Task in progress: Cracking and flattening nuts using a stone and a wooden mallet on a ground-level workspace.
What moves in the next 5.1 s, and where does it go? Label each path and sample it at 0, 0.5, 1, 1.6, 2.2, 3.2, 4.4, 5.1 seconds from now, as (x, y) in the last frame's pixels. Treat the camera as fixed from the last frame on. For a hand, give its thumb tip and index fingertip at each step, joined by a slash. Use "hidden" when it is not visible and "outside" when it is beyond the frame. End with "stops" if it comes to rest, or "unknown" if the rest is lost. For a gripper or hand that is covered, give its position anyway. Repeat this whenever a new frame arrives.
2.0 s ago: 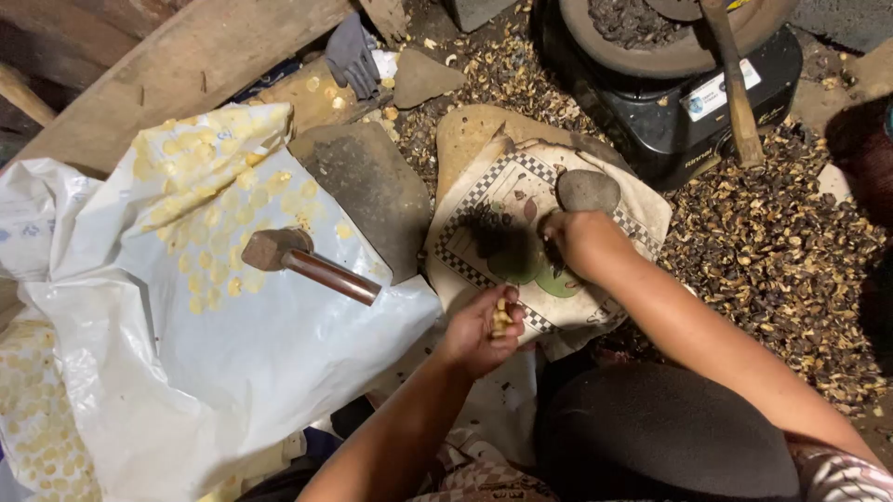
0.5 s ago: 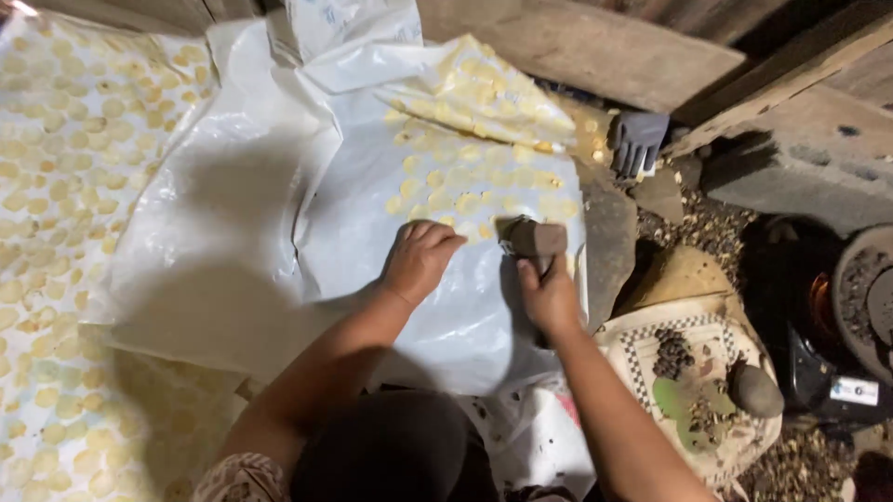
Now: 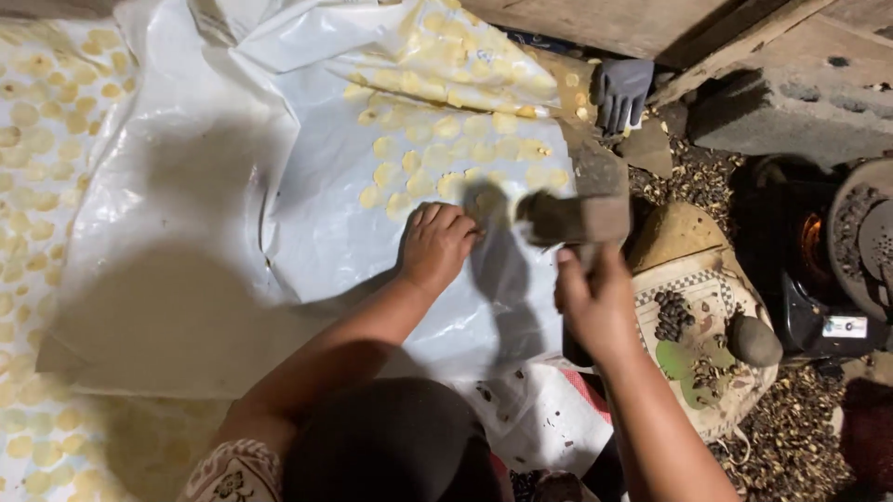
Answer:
hammer with metal head and brown handle: (583, 234) (509, 218) (514, 217) (471, 238) (474, 229) (443, 214) (404, 237) (394, 162)
handful of pale yellow nut kernels: hidden (423, 224) hidden hidden (396, 228) (386, 216) hidden hidden
left hand: (474, 236)/(473, 228) (429, 238)/(426, 227) (449, 240)/(441, 236) (413, 222)/(408, 217) (397, 234)/(393, 225) (389, 217)/(379, 212) (389, 234)/(379, 219) (368, 229)/(358, 225)
right hand: (556, 262)/(567, 260) (506, 235)/(532, 234) (510, 242)/(530, 241) (479, 257)/(503, 235) (474, 253)/(501, 248) (458, 233)/(484, 223) (434, 250)/(442, 230) (453, 191)/(451, 190)

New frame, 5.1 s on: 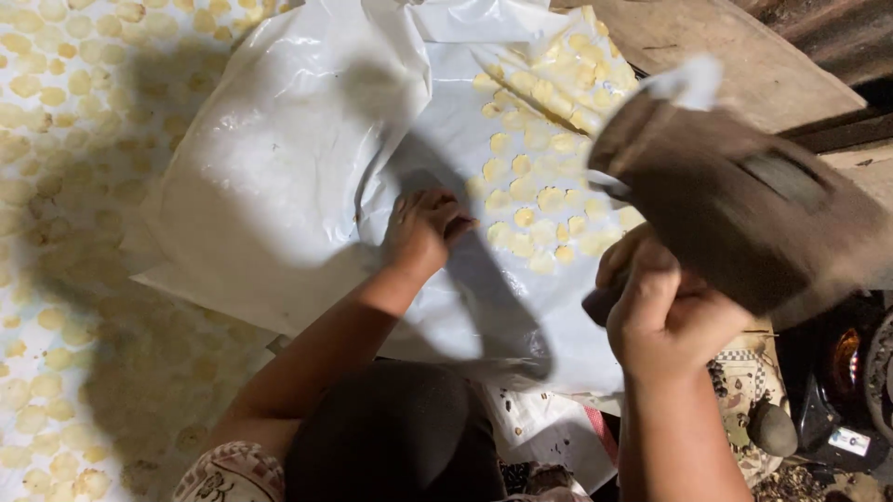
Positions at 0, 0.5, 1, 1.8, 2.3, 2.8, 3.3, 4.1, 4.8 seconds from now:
hammer with metal head and brown handle: (726, 216) (497, 235) (544, 185) (534, 279) (585, 355) (594, 362) (741, 396) (758, 351) (644, 347)
white plastic sheet with flattened yellow chips: (391, 188) (391, 188) (391, 188) (391, 188) (443, 205) (456, 213) (450, 206) stops
handful of pale yellow nut kernels: hidden hidden hidden hidden hidden hidden (629, 290) (603, 291) (577, 293)
left hand: (470, 224)/(462, 217) (438, 212)/(445, 196) (441, 205)/(442, 173) (432, 203)/(428, 180) (375, 226)/(376, 206) (368, 193)/(376, 182) (619, 300)/(623, 298) (605, 318)/(614, 315) (583, 283)/(587, 278)
right hand: (660, 240)/(644, 236) (494, 254)/(524, 243) (518, 209)/(529, 200) (523, 301)/(550, 292) (562, 369)/(590, 366) (575, 376)/(604, 371) (698, 398)/(708, 401) (718, 353)/(717, 359) (622, 348)/(648, 351)

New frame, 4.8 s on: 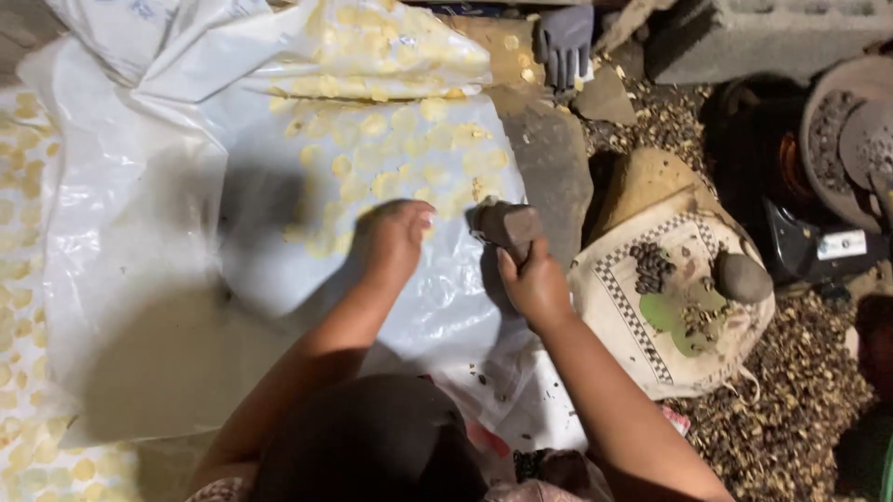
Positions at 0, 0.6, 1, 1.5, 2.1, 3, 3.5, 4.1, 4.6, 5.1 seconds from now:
hammer with metal head and brown handle: (513, 236) (524, 215) (500, 237) (513, 205) (478, 226) (478, 226) (477, 224) (427, 243) (453, 243) (453, 243)
white plastic sheet with flattened yellow chips: (279, 209) (279, 209) (279, 209) (279, 209) (279, 209) (272, 191) (257, 210) (266, 173) (554, 204) (554, 204)
handful of pale yellow nut kernels: (426, 223) (458, 233) hidden hidden hidden hidden hidden hidden hidden hidden
left hand: (424, 212)/(427, 206) (456, 233)/(455, 229) (442, 226)/(442, 216) (401, 215)/(400, 214) (74, 221)/outside outside (370, 264)/(356, 203) (348, 182)/(329, 120) (355, 225)/(330, 177) (360, 217)/(349, 182)
right hand: (503, 247)/(535, 235) (515, 240)/(533, 231) (495, 264)/(508, 253) (496, 232)/(525, 226) (535, 112)/(536, 117) (578, 96)/(571, 100) (468, 267)/(500, 250) (427, 266)/(449, 240) (587, 143)/(583, 141) (580, 108)/(573, 102)

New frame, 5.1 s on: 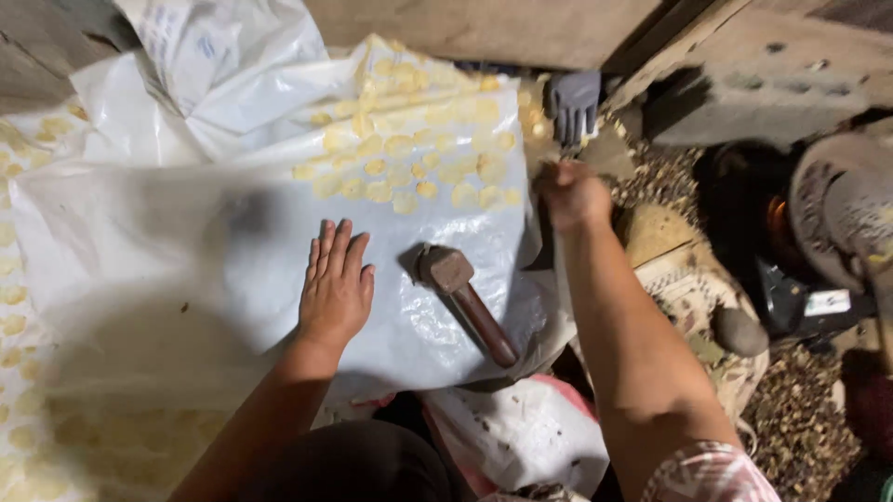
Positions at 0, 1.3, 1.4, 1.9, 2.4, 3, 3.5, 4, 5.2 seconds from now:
round grey stone: (739, 332) (739, 332) (739, 332) (739, 332) (739, 332) (739, 332) (739, 332) (739, 332) (723, 366)
perforated metal ladle with wooden handle: (868, 251) outside (892, 315) outside (857, 296) outside outside (871, 315) (871, 315)
right hand: (581, 163)/(574, 158) (891, 383)/outside (860, 360)/(860, 353) outside (844, 352)/(839, 339) (873, 383)/(887, 356) (883, 357)/(887, 346) (712, 348)/(707, 317) (735, 379)/(758, 365)

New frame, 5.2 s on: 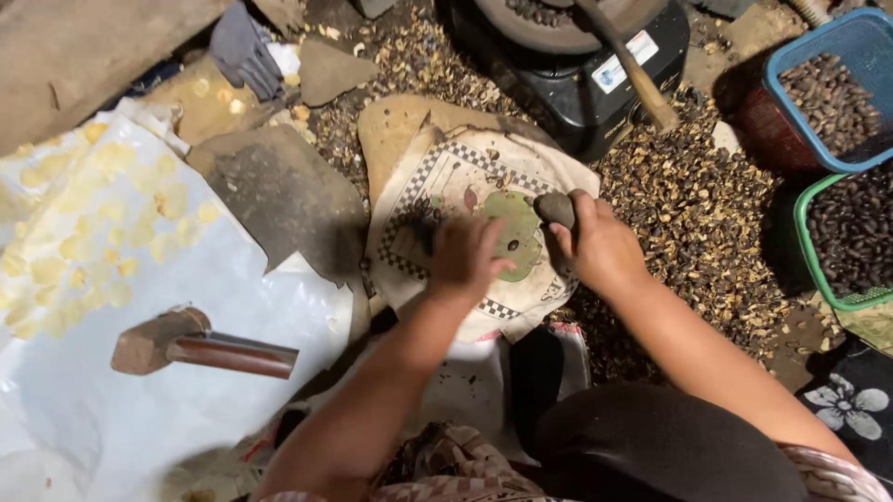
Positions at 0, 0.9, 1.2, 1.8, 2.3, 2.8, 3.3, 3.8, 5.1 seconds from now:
round grey stone: (555, 211) (501, 228) (508, 227) (488, 232) (496, 219) (494, 239) (469, 228) (473, 220) (451, 224)
left hand: (511, 261)/(498, 217) (481, 241)/(472, 220) (451, 237)/(445, 217) (474, 245)/(469, 222) (451, 240)/(452, 221) (444, 240)/(443, 223) (461, 240)/(453, 216) (451, 232)/(441, 222) (441, 229)/(434, 216)
right hand: (550, 230)/(570, 193) (502, 248)/(509, 210) (506, 244)/(513, 205) (494, 252)/(499, 214) (500, 234)/(511, 198) (499, 256)/(504, 217) (481, 247)/(478, 207) (479, 234)/(489, 204) (465, 240)/(464, 200)

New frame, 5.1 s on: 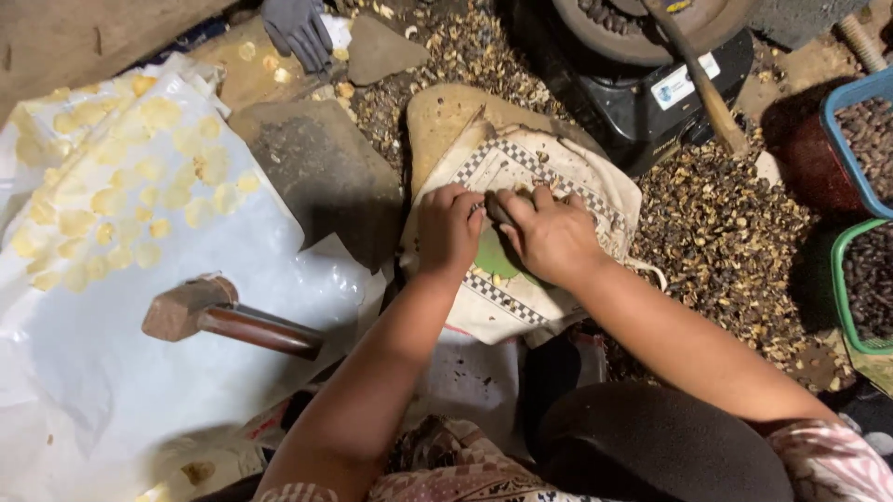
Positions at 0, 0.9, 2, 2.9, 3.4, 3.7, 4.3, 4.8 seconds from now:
round grey stone: (501, 208) (516, 196) (506, 200) (503, 198) (489, 200) (499, 204) (583, 187) (583, 187)
left hand: (483, 214)/(479, 200) (473, 221)/(475, 202) (471, 215)/(467, 203) (471, 208)/(467, 197) (446, 214)/(461, 186) (440, 214)/(463, 184) (436, 238)/(446, 216) (502, 285)/(503, 270)
right hand: (511, 226)/(515, 186) (512, 216)/(520, 180) (514, 223)/(515, 188) (505, 218)/(511, 187) (496, 220)/(496, 183) (513, 224)/(511, 190) (556, 238)/(551, 219) (537, 241)/(537, 233)

